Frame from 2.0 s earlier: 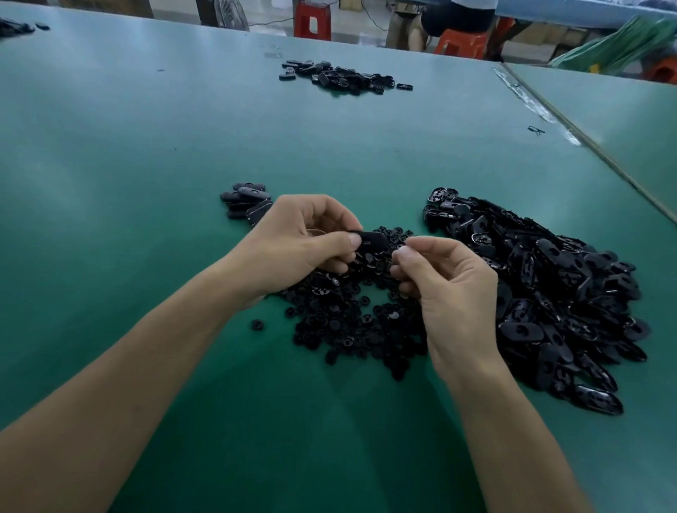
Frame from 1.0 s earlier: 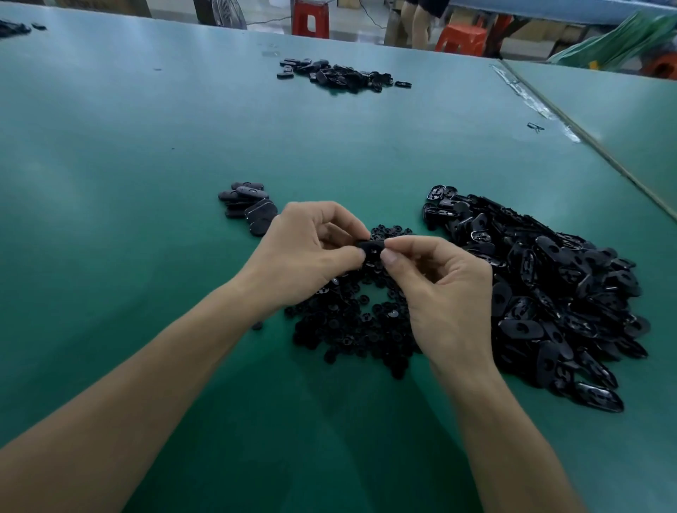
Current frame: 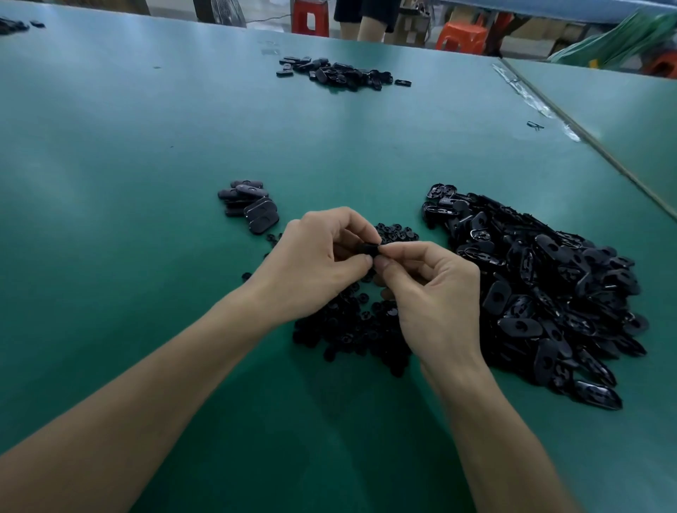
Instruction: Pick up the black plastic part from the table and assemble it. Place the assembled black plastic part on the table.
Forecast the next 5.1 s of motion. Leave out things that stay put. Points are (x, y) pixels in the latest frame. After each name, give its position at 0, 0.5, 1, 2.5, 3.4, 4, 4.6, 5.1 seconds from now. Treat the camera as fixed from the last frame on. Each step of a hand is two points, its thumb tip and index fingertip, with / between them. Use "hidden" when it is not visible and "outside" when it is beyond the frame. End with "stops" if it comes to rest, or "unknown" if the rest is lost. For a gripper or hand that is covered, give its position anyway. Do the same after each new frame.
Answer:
black oval plastic shell: (367, 250) (358, 250) (364, 254) (279, 230) (254, 228) (252, 236) (249, 245) (249, 245)
black oval plastic shell: hidden hidden hidden hidden hidden (416, 242) (372, 259) (374, 261)
left hand: (368, 262)/(379, 247) (364, 258)/(369, 247) (364, 260)/(369, 250) (268, 218)/(271, 213) (260, 226)/(255, 220) (262, 204)/(254, 203) (367, 263)/(370, 252) (363, 262)/(366, 250)
right hand: (378, 258)/(376, 254) (371, 262)/(367, 248) (372, 266)/(374, 252) (470, 263)/(463, 244) (482, 247)/(467, 230) (410, 238)/(412, 234) (382, 258)/(385, 252) (401, 250)/(387, 252)

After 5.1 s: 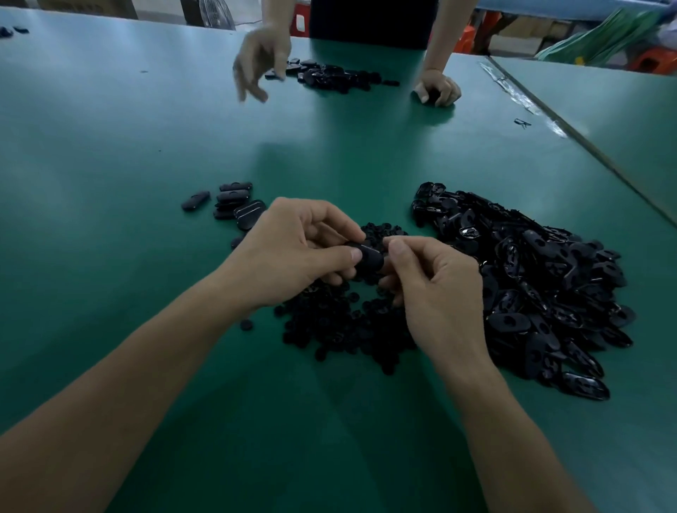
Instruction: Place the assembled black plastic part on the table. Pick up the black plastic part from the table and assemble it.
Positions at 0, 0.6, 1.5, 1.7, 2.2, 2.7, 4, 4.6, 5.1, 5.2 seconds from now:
black oval plastic shell: (366, 256) (357, 250) (338, 236) (336, 236) (346, 242) (363, 250) (352, 253) (357, 255) (311, 213) (282, 200)
left hand: (355, 256)/(358, 245) (341, 243)/(347, 240) (327, 241)/(326, 230) (325, 241)/(323, 229) (334, 249)/(335, 238) (355, 258)/(357, 243) (354, 262)/(359, 250) (359, 264)/(363, 251) (305, 214)/(309, 202) (278, 202)/(282, 189)
right hand: (393, 244)/(379, 246) (360, 272)/(358, 269) (369, 272)/(365, 271) (384, 256)/(376, 263) (380, 249)/(378, 242) (370, 256)/(373, 252) (362, 262)/(367, 257) (368, 264)/(372, 260) (445, 252)/(435, 220) (452, 261)/(440, 229)

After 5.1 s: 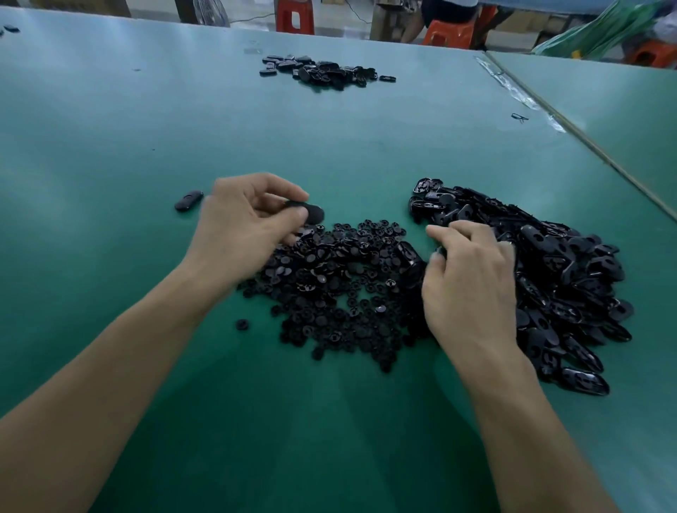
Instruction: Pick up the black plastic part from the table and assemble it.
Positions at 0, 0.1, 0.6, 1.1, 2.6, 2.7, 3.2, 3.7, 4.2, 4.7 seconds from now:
black oval plastic shell: (306, 213) (276, 199) (239, 206) hidden hidden hidden hidden hidden hidden hidden
black oval plastic shell: hidden hidden hidden (453, 236) (337, 233) (337, 232) (334, 230) (324, 223) (328, 225) (332, 229)
left hand: (300, 213)/(304, 201) (273, 202)/(277, 188) (241, 209)/(234, 190) (302, 214)/(302, 206) (339, 221)/(335, 214) (337, 222)/(331, 214) (328, 225)/(322, 217) (316, 223)/(314, 212) (319, 225)/(317, 216) (323, 230)/(321, 219)
right hand: (442, 249)/(432, 218) (449, 258)/(437, 226) (456, 250)/(446, 226) (450, 236)/(445, 217) (357, 277)/(354, 269) (358, 273)/(356, 271) (355, 272)/(354, 268) (348, 280)/(353, 278) (364, 282)/(364, 277) (362, 279)/(357, 277)

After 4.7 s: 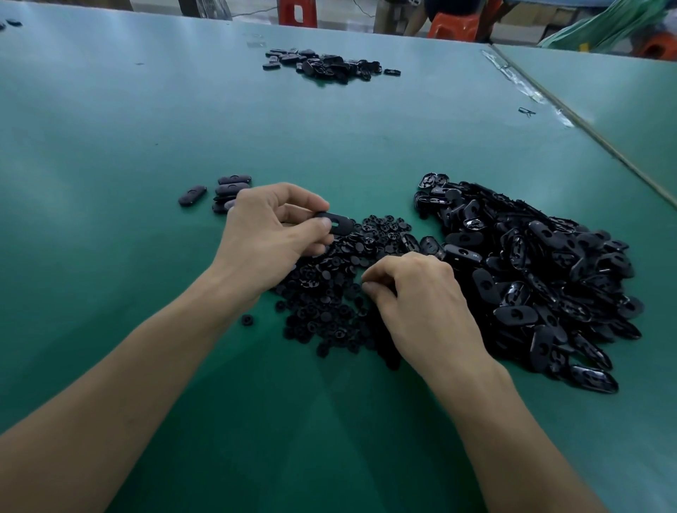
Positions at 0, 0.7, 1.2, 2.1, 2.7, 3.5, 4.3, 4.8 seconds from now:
black oval plastic shell: (335, 223) (347, 236) (362, 240) (363, 244) (356, 236) (360, 245) (356, 255) (281, 198)
small round black plastic insert: (363, 282) (368, 247) hidden hidden hidden hidden hidden hidden
left hand: (327, 224)/(325, 213) (334, 237)/(333, 227) (359, 249)/(356, 235) (363, 257)/(366, 236) (357, 249)/(358, 231) (362, 256)/(366, 237) (367, 268)/(364, 246) (276, 203)/(278, 188)
right hand: (366, 274)/(361, 272) (381, 246)/(368, 237) (375, 243)/(374, 238) (370, 252)/(372, 248) (365, 250)/(362, 237) (372, 251)/(373, 241) (370, 260)/(371, 257) (454, 243)/(447, 232)

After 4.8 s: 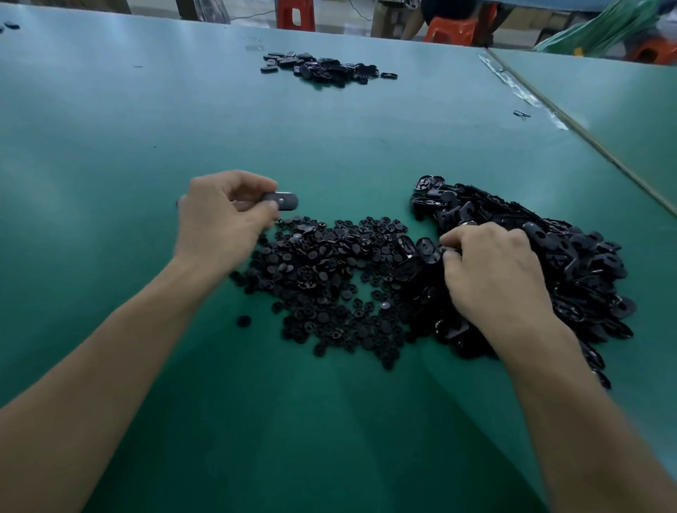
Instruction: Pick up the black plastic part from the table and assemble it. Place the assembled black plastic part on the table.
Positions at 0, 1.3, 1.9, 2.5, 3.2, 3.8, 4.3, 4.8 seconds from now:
black oval plastic shell: (279, 201) (243, 239) stops
black oval plastic shell: hidden (357, 242) (349, 228) (335, 222) (356, 239) (360, 245) (360, 248) (356, 249)
small round black plastic insert: hidden hidden hidden (347, 284) (370, 244) hidden hidden hidden
left hand: (274, 206)/(276, 192) (356, 249)/(355, 239) (347, 236)/(348, 226) (328, 221)/(330, 209) (343, 240)/(348, 224) (349, 249)/(356, 232) (357, 257)/(364, 239) (354, 260)/(366, 242)
right hand: (450, 245)/(443, 235) (368, 246)/(373, 242) (364, 255)/(357, 251) (347, 283)/(343, 272) (377, 243)/(362, 228) (373, 247)/(369, 232) (368, 253)/(368, 246) (363, 254)/(366, 251)

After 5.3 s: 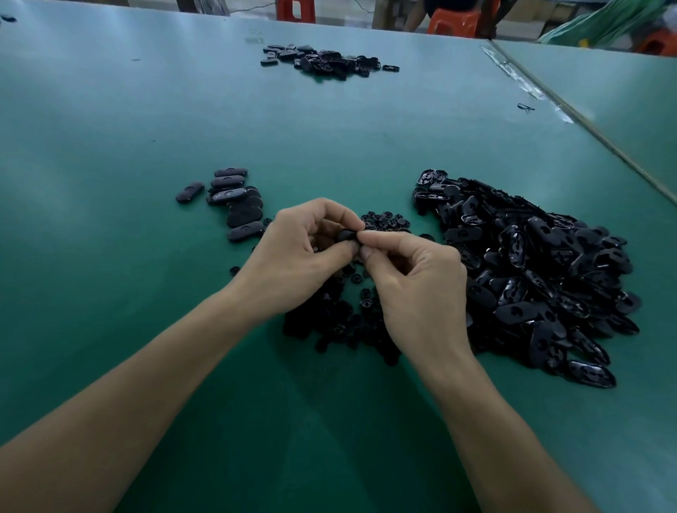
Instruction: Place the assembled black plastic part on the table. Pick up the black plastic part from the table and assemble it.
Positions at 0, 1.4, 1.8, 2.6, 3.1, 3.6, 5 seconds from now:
black oval plastic shell: (348, 236) (357, 247) (331, 221) (240, 202) (247, 212) (247, 212) hidden
black oval plastic shell: hidden hidden hidden (460, 235) (367, 245) (366, 235) (332, 217)
left hand: (353, 247)/(360, 232) (358, 256)/(361, 240) (325, 222)/(326, 210) (244, 187)/(235, 185) (363, 239)/(368, 237) (354, 238)/(357, 226) (324, 218)/(323, 207)
right hand: (364, 244)/(354, 231) (369, 255)/(370, 257) (429, 234)/(420, 221) (464, 233)/(458, 209) (364, 254)/(375, 231) (377, 238)/(376, 227) (323, 279)/(332, 272)

